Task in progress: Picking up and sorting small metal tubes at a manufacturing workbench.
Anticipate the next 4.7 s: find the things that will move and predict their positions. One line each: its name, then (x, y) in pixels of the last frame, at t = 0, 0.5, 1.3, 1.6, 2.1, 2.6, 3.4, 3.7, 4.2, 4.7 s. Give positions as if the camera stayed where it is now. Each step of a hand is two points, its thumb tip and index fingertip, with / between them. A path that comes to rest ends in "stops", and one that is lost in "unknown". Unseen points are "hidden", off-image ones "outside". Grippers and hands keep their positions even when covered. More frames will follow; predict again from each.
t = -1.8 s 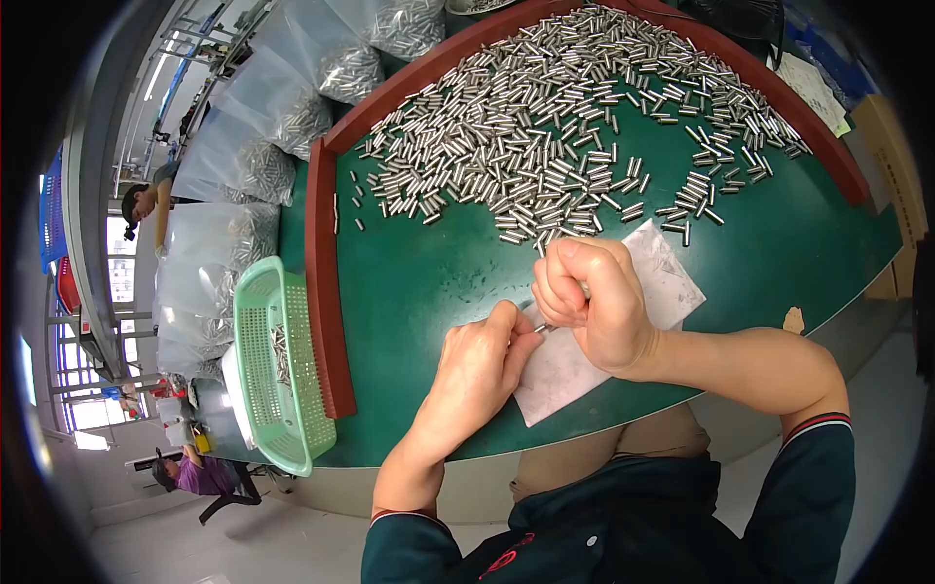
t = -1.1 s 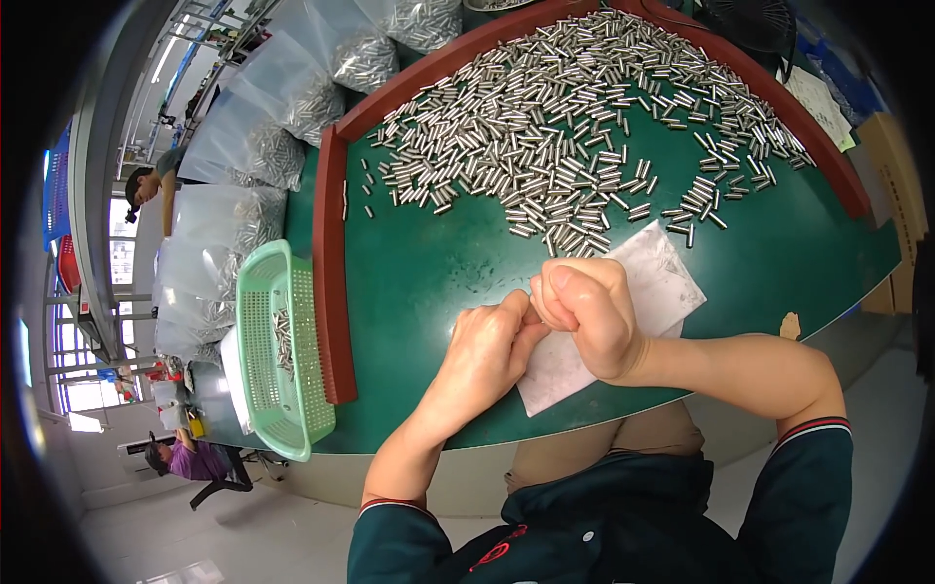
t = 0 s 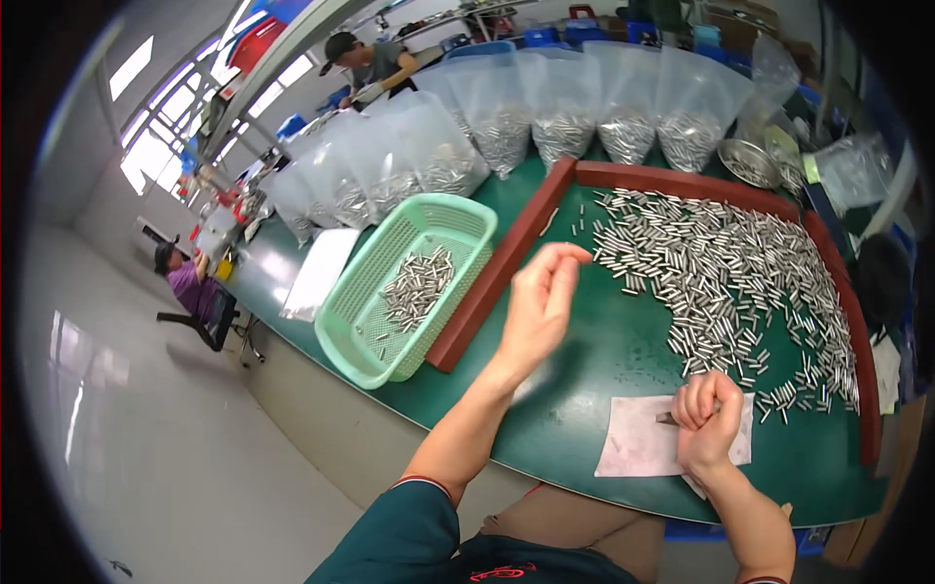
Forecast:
small metal tube: hidden hidden (664, 352) (651, 338) (650, 343) (648, 409) (650, 410) (653, 410) (668, 384) hidden
left hand: (571, 263)/(580, 268) (624, 310)/(629, 295) (652, 352)/(656, 343) (647, 342)/(655, 336) (646, 344)/(654, 344) (641, 414)/(642, 403) (642, 414)/(641, 405) (643, 413)/(643, 406) (661, 389)/(658, 384) (673, 367)/(671, 355)

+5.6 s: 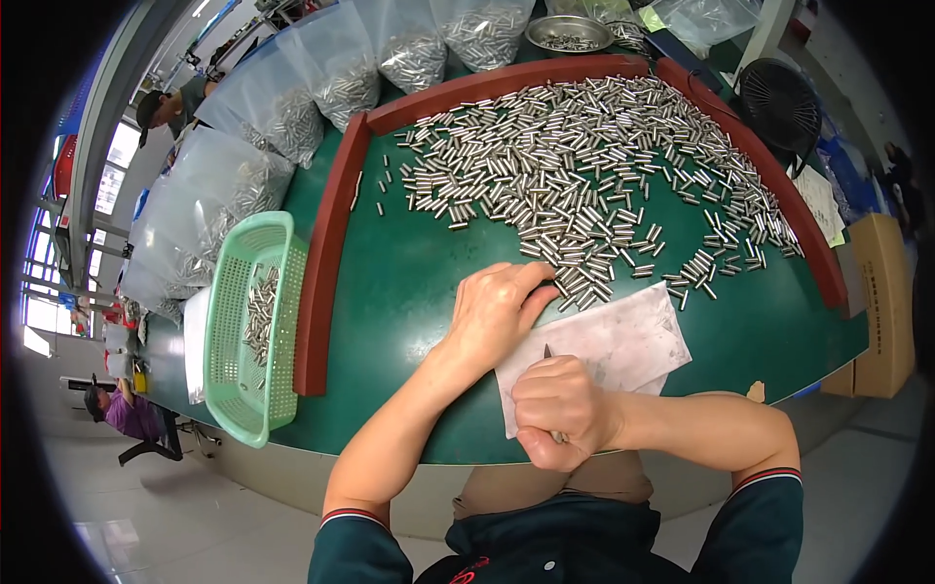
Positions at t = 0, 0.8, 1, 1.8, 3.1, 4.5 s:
metal deburring blade tool: (548, 353) hidden hidden (565, 334) hidden hidden
small metal tube: hidden (502, 270) (503, 270) (537, 344) (535, 346) hidden
left hand: (550, 293)/(545, 280) (492, 271)/(505, 264) (492, 269)/(509, 264) (532, 352)/(517, 345) (533, 356)/(509, 349) (454, 233)/(445, 228)
right hand: (519, 431)/(545, 428) (543, 387)/(563, 396) (558, 357)/(573, 377) (609, 273)/(610, 324) (581, 300)/(583, 348) unknown

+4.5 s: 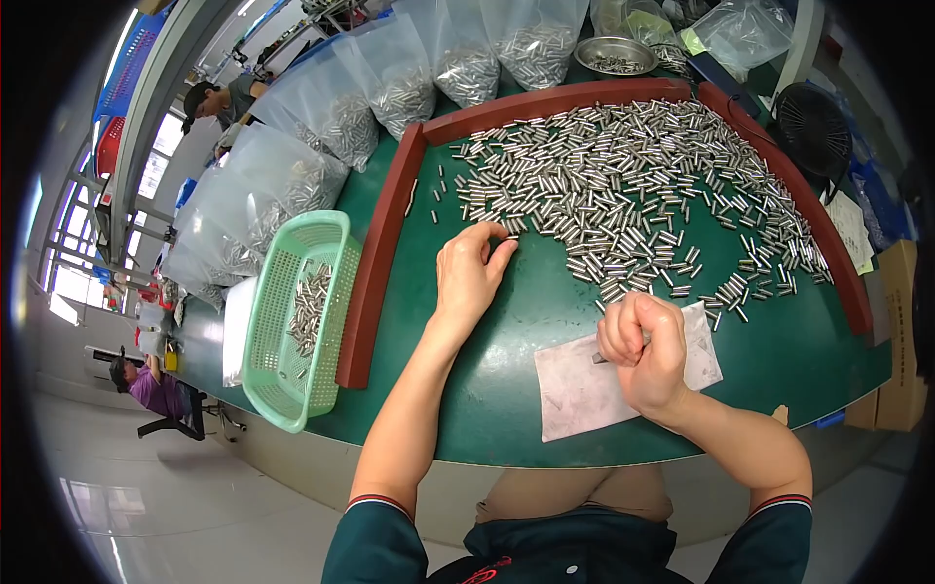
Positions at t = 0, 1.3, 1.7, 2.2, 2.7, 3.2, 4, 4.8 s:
small metal tube: (513, 238) (587, 354) (588, 353) (544, 294) (517, 296) hidden hidden hidden
small metal tube: hidden hidden hidden hidden hidden hidden (549, 276) (586, 361)
left hand: (504, 244)/(495, 240) (577, 359)/(566, 360) (574, 358)/(566, 357) (531, 289)/(539, 292) (530, 275)/(538, 284) (578, 292)/(573, 280) (541, 279)/(554, 270) (578, 370)/(563, 363)

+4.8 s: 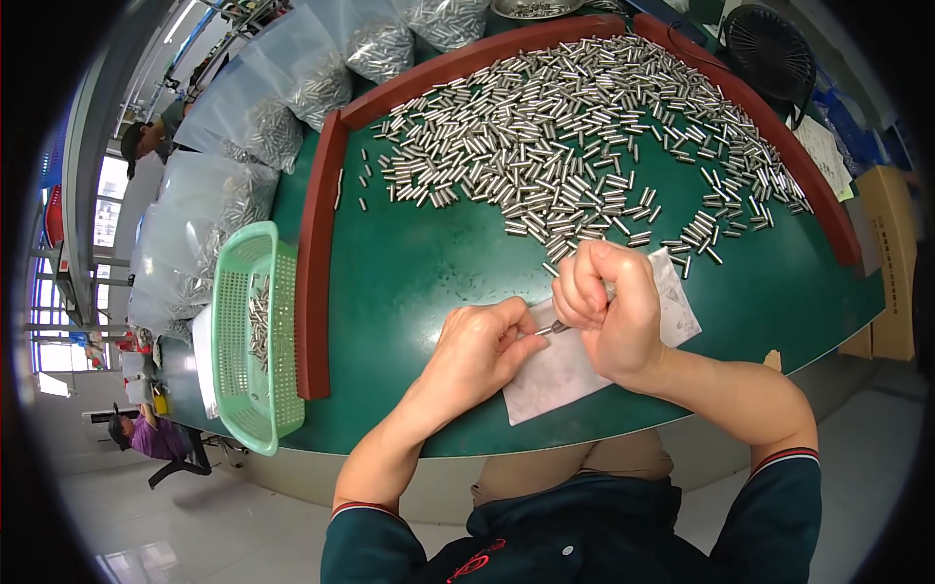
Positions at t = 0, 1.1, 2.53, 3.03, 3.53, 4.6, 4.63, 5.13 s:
small metal tube: (544, 331) (506, 287) hidden hidden hidden hidden hidden hidden
small metal tube: hidden hidden hidden (500, 266) (498, 268) (534, 335) stops
left hand: (537, 342)/(519, 338) (494, 295)/(495, 296) (503, 267)/(496, 265) (494, 275)/(496, 261) (495, 277)/(497, 263) (523, 349)/(514, 337) stops
right hand: (593, 247)/(602, 305) (584, 261)/(598, 310) (576, 245)/(592, 299) (576, 244)/(591, 299) (573, 245)/(588, 303) (581, 257)/(593, 311) (582, 257)/(593, 312) unknown

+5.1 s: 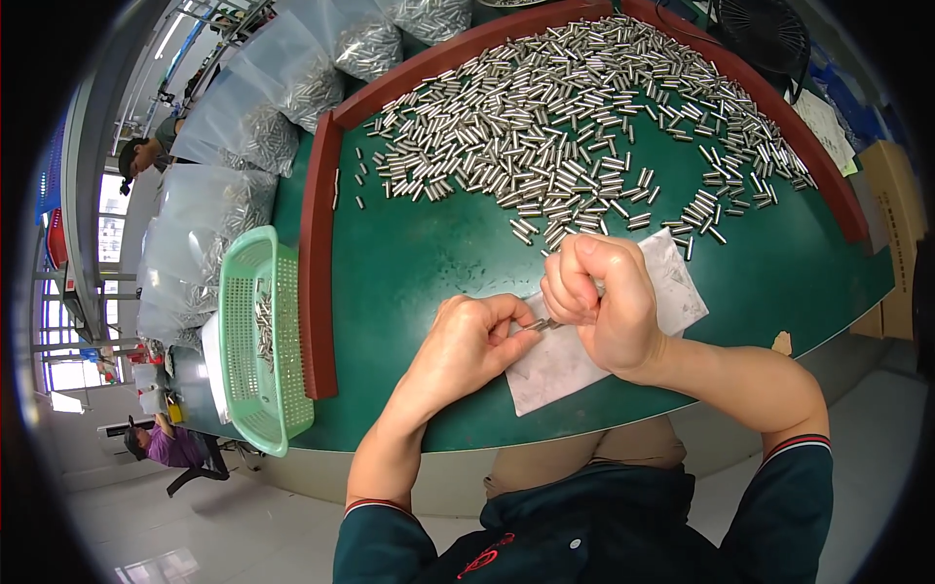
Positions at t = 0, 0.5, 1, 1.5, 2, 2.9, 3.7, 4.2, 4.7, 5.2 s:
small metal tube: (538, 326) (535, 326) (532, 326) (538, 324) (490, 280) (480, 272) hidden hidden hidden hidden
small metal tube: hidden hidden hidden hidden hidden hidden hidden (507, 226) (466, 248) (480, 245)

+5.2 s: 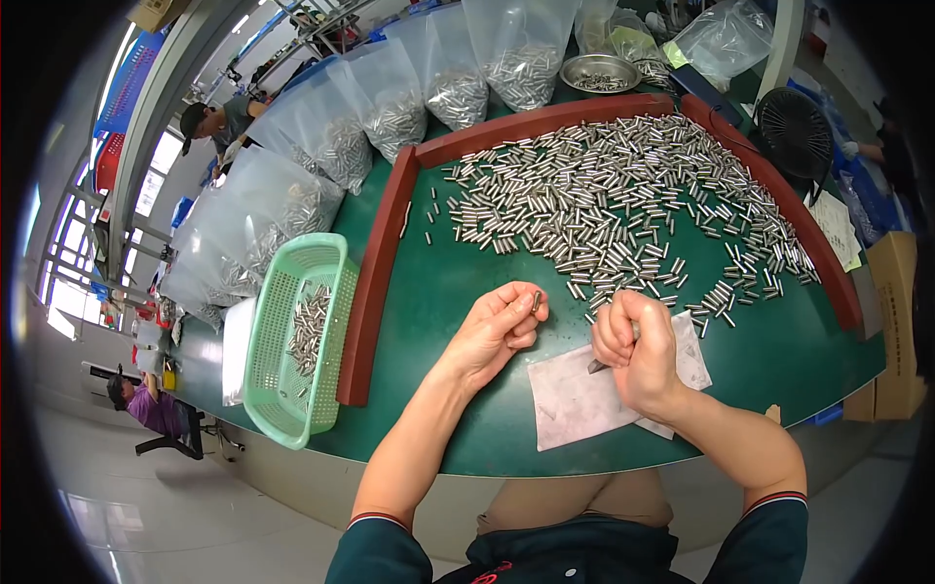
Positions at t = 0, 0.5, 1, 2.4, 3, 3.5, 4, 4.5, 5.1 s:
small metal tube: hidden hidden hidden hidden (525, 260) (530, 296) (529, 292) (521, 291) (572, 379)
left hand: (527, 293)/(537, 301) (528, 294)/(541, 297) (420, 262)/(435, 257) (506, 256)/(499, 254) (515, 269)/(518, 258) (527, 304)/(534, 294) (526, 301)/(536, 294) (507, 290)/(529, 285) (573, 390)/(568, 376)

